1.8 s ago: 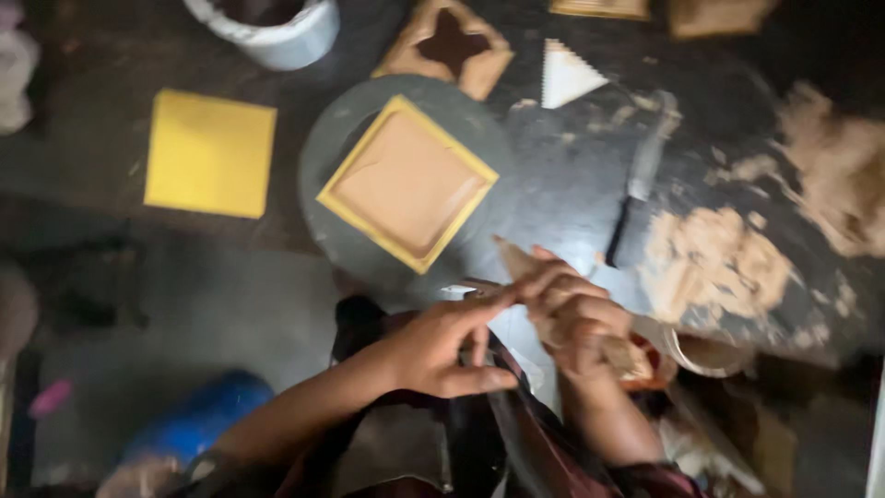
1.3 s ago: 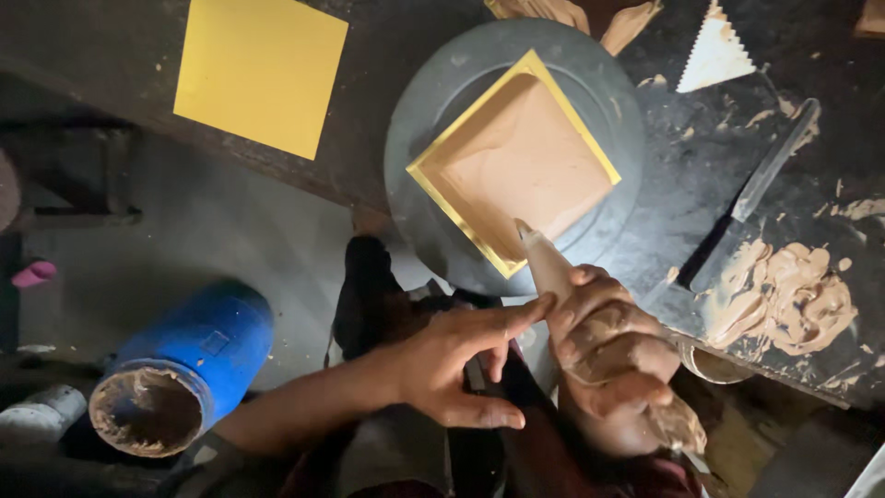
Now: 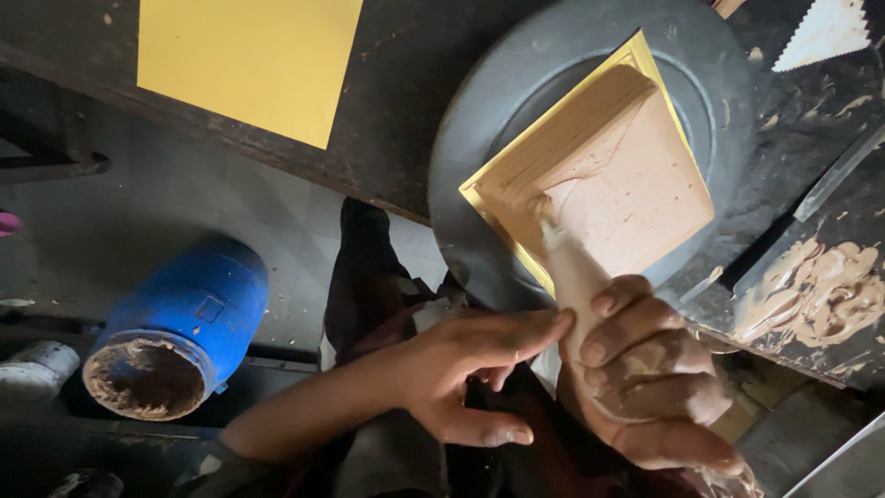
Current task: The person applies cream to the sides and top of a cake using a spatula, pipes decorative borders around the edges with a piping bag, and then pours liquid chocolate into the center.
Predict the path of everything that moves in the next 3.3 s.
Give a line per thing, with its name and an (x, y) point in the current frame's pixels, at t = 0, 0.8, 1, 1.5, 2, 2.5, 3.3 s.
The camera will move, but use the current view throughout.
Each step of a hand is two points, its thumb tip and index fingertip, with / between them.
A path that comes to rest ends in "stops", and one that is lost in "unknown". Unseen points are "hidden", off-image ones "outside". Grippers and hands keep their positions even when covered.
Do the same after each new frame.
piping bag of tan cream: (608, 325) (623, 367) (648, 385) (692, 382) (619, 353) (594, 321) (604, 329)
left hand: (520, 443)/(558, 313) (532, 447)/(586, 347) (536, 458)/(600, 360) (431, 223)/(427, 197) (510, 355)/(498, 269) (534, 416)/(559, 318) (540, 419)/(570, 318)
right hand: (750, 471)/(625, 406) (722, 481)/(641, 432) (748, 497)/(651, 442) outside/(692, 433) (753, 494)/(630, 415) (716, 481)/(601, 403) (725, 482)/(615, 405)

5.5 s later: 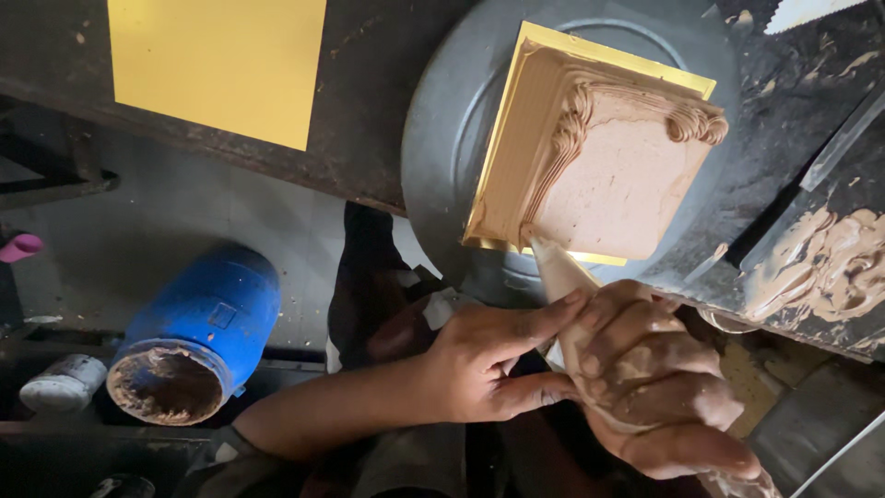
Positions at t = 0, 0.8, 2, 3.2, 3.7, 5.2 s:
round gray cake turntable: (571, 145) (571, 145) (538, 130) (568, 144) stops
piping bag of tan cream: (602, 339) (612, 339) (680, 346) (626, 338) (631, 345) outside
left hand: (576, 395)/(577, 292) (584, 403)/(593, 303) (394, 173)/(362, 103) (571, 397)/(597, 306) (576, 406)/(609, 316) (651, 497)/(707, 386)
right hand: (740, 474)/(631, 413) (679, 451)/(627, 413) (728, 460)/(688, 401) (762, 475)/(641, 411) (753, 486)/(655, 426) outside

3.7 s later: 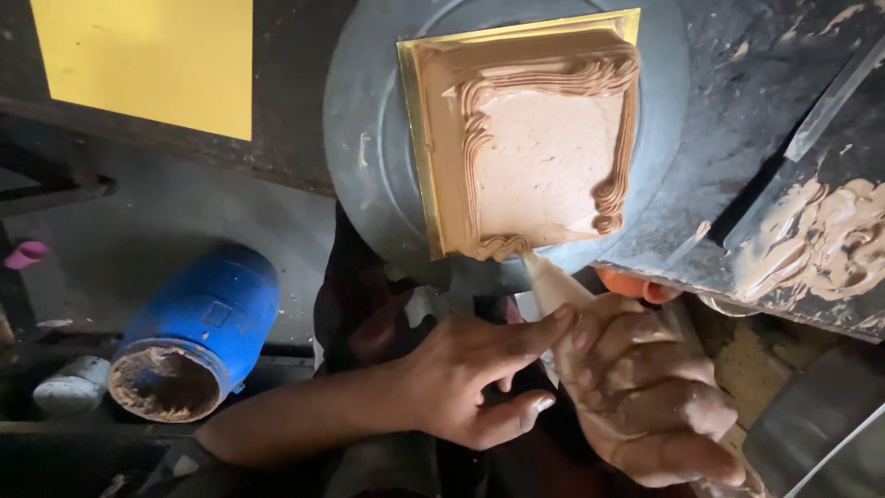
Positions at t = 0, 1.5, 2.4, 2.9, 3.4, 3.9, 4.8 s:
round gray cake turntable: (506, 125) (506, 125) (468, 110) (480, 142) stops
piping bag of tan cream: (595, 339) outside (578, 428) (488, 318) (461, 307) (557, 310) (533, 311)
left hand: (540, 403)/(566, 309) outside/(662, 382) (357, 238)/(358, 236) (363, 266)/(350, 228) (441, 374)/(442, 291) (502, 373)/(526, 296) (402, 251)/(383, 211)
right hand: (715, 489)/(619, 424) outside outside/(570, 450) (544, 425)/(482, 367) (483, 404)/(460, 362) (590, 411)/(540, 359) (599, 414)/(530, 357)

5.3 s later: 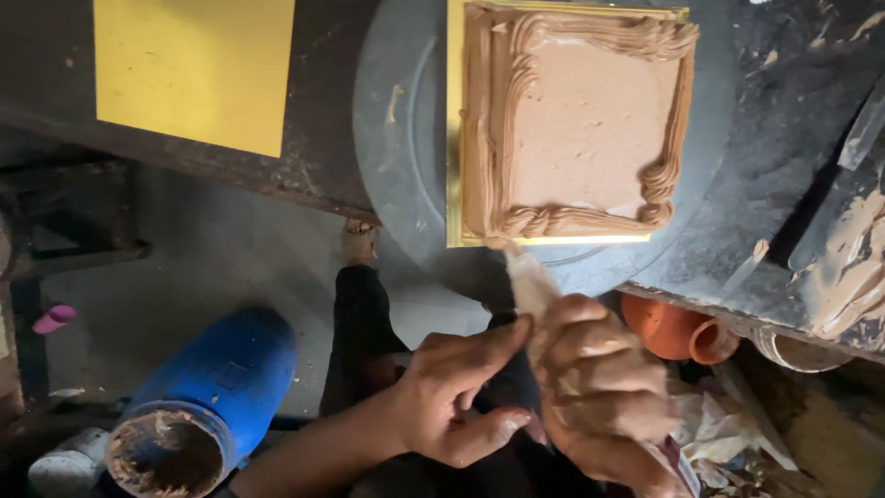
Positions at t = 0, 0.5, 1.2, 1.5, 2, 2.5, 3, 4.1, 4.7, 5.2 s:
round gray cake turntable: (543, 127) (543, 127) (525, 138) (503, 143) (503, 143) (465, 152) (512, 137) (512, 137) outside outside
piping bag of tan cream: (567, 346) (727, 323) (538, 338) (476, 312) (589, 312) (653, 342) (521, 360) (725, 339) (836, 11) (836, 11)
left hand: (519, 421)/(527, 315) (545, 378)/(546, 332) (393, 269)/(381, 223) (497, 417)/(497, 335) (545, 428)/(568, 319) (431, 335)/(430, 379) (379, 258)/(356, 210) (560, 433)/(595, 342) (494, 138)/(429, 92) outside
right hand: (677, 497)/(572, 415) (771, 466)/(664, 400) outside/(574, 430) (624, 488)/(562, 436) (601, 438)/(615, 423) outside/(669, 426) (697, 490)/(576, 416) (755, 476)/(655, 420) (797, 46)/(842, 28) (689, 104)/(712, 84)

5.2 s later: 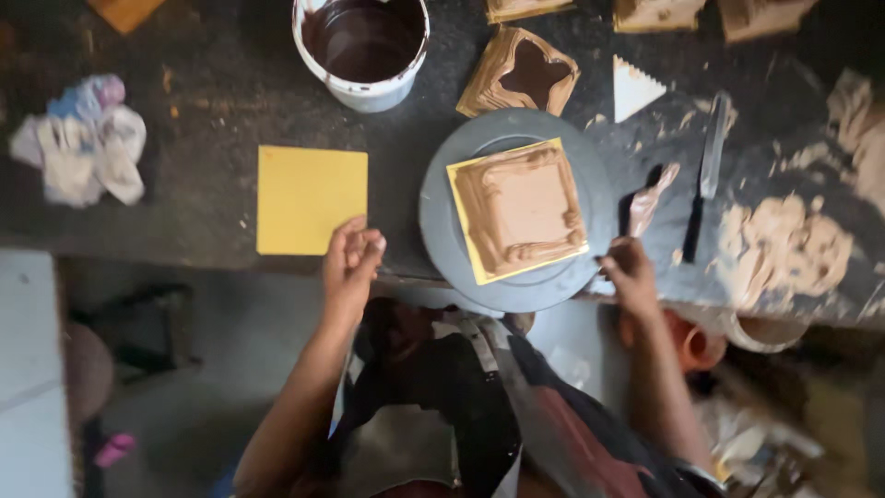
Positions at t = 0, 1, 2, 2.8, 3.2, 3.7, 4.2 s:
round gray cake turntable: (517, 210) (490, 225) (518, 259) stops
white bucket of chocolate: (362, 44) (354, 96) (495, 193) (511, 201) (495, 185) (347, 117) (289, 104)
left hand: (376, 243)/(360, 219) (309, 161)/(282, 125) (436, 258)/(404, 230) (447, 243)/(413, 214) (445, 210)/(405, 192) (315, 162)/(291, 150) (266, 156)/(260, 157)
right hand: (603, 258)/(613, 243) (581, 247)/(585, 236) (573, 241)/(566, 217) (566, 256)/(552, 225) (554, 261)/(542, 233) (579, 285)/(585, 265) (583, 327)/(592, 302)

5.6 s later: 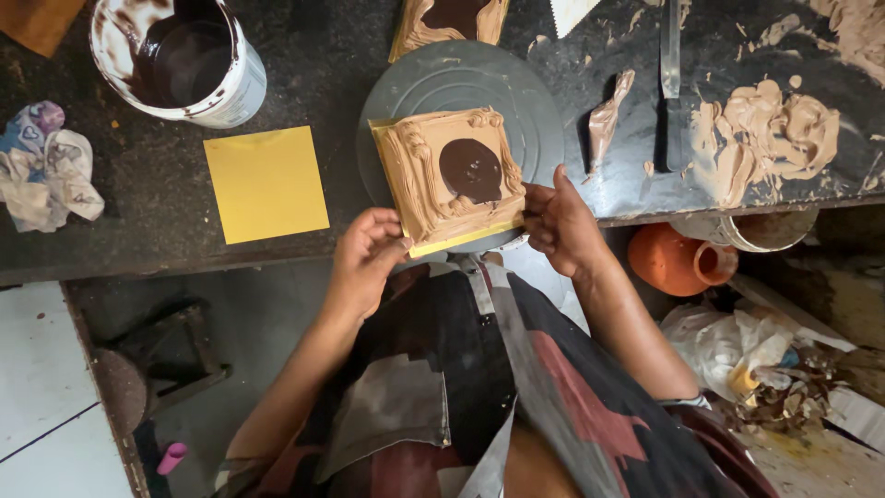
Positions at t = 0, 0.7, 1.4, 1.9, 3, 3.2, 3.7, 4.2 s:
square frosted cake on gold board: (451, 177) (455, 180) (475, 170) (476, 167) (487, 159) (490, 158) (488, 147) (492, 145)
left hand: (409, 240)/(403, 222) (411, 242)/(406, 225) (421, 237)/(421, 216) (428, 237)/(426, 217) (435, 234)/(434, 207) (437, 234)/(435, 208) (427, 224)/(426, 196) (420, 219)/(422, 187)
right hand: (561, 166)/(506, 187) (572, 168)/(518, 185) (591, 180)/(550, 180) (604, 178)/(557, 175) (631, 182)/(582, 165) (632, 181)/(584, 166) (640, 200)/(589, 159) (660, 216)/(602, 151)

